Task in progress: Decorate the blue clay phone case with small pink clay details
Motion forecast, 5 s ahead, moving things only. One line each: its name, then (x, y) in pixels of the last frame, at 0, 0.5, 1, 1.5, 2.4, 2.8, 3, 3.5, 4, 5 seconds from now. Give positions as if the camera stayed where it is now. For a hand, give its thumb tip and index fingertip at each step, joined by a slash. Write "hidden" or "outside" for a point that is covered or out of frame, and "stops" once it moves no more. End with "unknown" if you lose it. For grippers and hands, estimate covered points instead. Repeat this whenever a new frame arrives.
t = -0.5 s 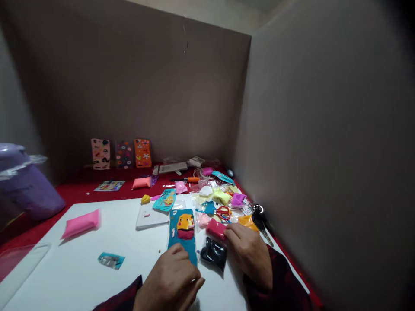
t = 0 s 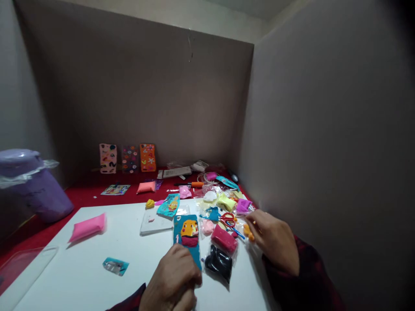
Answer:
light pink clay in clear bag: (185, 192) (185, 192) (185, 192) (185, 192) (187, 189) (192, 189) (191, 185) (176, 211) (167, 227) (200, 232)
left hand: (194, 280)/(199, 291) (204, 273)/(196, 286) (204, 272)/(196, 286) (186, 247)/(191, 253) (187, 189)/(185, 184) (188, 188)/(186, 185) (188, 185)/(186, 182) (172, 214)/(168, 221) (165, 229)/(158, 243) (184, 244)/(192, 231)
right hand: (250, 220)/(248, 224) (238, 203)/(238, 199) (237, 208)/(239, 200) (224, 198)/(222, 195) (217, 201)/(214, 201) (217, 200)/(214, 201) (217, 200)/(214, 201) (216, 204)/(214, 205) (215, 207)/(212, 208) (203, 237)/(199, 239)

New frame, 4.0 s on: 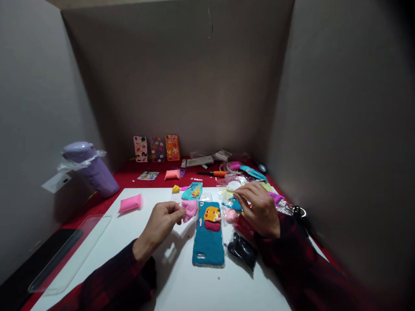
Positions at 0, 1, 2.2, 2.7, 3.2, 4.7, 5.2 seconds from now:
light pink clay in clear bag: (189, 209) (220, 216) (221, 230) (219, 228) (218, 232) (216, 228) (216, 226)
left hand: (188, 210)/(182, 222) (205, 225)/(212, 214) (211, 236)/(212, 245) (212, 227)/(213, 230) (213, 233)/(219, 235) (213, 228)/(216, 232) (208, 228)/(209, 238)
right hand: (237, 195)/(234, 195) (224, 222)/(220, 223) (223, 238)/(215, 227) (222, 234)/(215, 223) (220, 232)/(210, 228) (221, 227)/(215, 226) (223, 223)/(217, 224)

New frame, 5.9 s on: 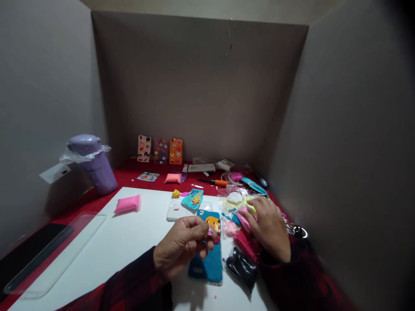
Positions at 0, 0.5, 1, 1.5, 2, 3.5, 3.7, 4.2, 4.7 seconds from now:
small pink clay piece: (210, 231) (212, 227) (211, 226) (217, 246) (221, 240) (221, 239) (218, 237) stops
left hand: (213, 223)/(208, 234) (214, 223)/(212, 230) (214, 225)/(215, 226) (221, 233)/(223, 231) (224, 239)/(218, 249) (223, 237)/(217, 246) (223, 239)/(218, 248) (222, 236)/(216, 245) (222, 232)/(214, 243)
right hand: (242, 209)/(247, 208) (239, 214)/(236, 215) (231, 232)/(226, 234) (223, 246)/(217, 248) (226, 244)/(221, 239) (226, 241)/(219, 246) (226, 243)/(219, 245) (225, 246)/(218, 249) (226, 239)/(220, 244)

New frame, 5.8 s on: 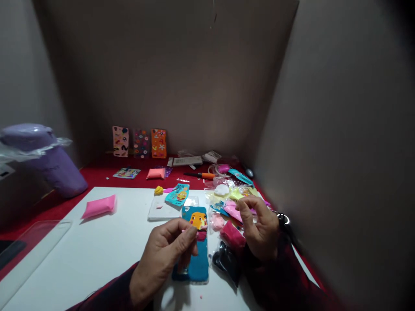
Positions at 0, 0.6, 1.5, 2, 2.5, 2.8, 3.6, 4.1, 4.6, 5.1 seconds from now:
small pink clay piece: hidden hidden (183, 222) (192, 230) (202, 238) stops
left hand: (197, 226)/(193, 244) (199, 226)/(196, 243) (183, 210)/(185, 238) (190, 215)/(191, 239) (204, 228)/(200, 262) (201, 226)/(200, 247) (201, 225)/(202, 247) (205, 233)/(203, 250) (208, 237)/(204, 251) (204, 233)/(204, 250)
right hand: (240, 204)/(239, 208) (217, 230)/(214, 233) (213, 226)/(211, 232) (215, 218)/(219, 233) (203, 240)/(202, 244) (206, 237)/(205, 242) (212, 231)/(205, 237) (212, 236)/(209, 239) (212, 244)/(207, 245) (208, 239)/(204, 244)

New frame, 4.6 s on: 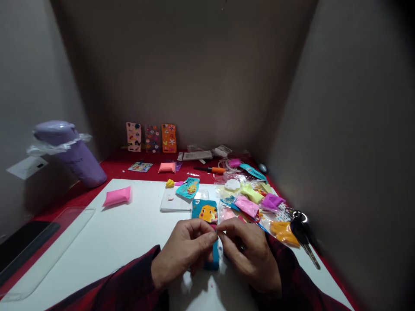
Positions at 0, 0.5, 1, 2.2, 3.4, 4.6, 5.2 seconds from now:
left hand: (219, 229)/(215, 242) (215, 225)/(215, 241) (215, 224)/(213, 240) (215, 224)/(213, 239) (214, 225)/(213, 240) (179, 191)/(183, 188) (180, 190)/(179, 193)
right hand: (223, 236)/(218, 237) (219, 232)/(215, 236) (219, 231)/(216, 234) (220, 230)/(217, 236) (218, 231)/(215, 231) (223, 223)/(221, 234) (222, 225)/(219, 234)

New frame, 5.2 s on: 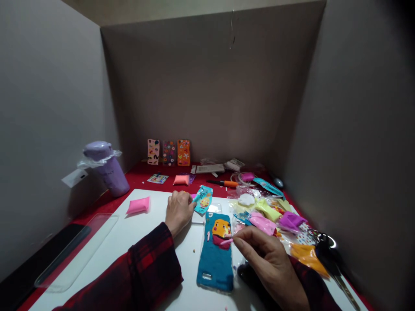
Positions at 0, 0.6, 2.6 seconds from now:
small pink clay piece: (227, 242) (226, 244) (222, 263)
teal snack packet: (202, 200) (185, 214) (187, 225)
left hand: (194, 202)/(193, 204) (177, 217)/(173, 226) (219, 256)/(221, 276)
right hand: (236, 239)/(233, 249) (235, 241)/(233, 250) (227, 271)/(224, 260)

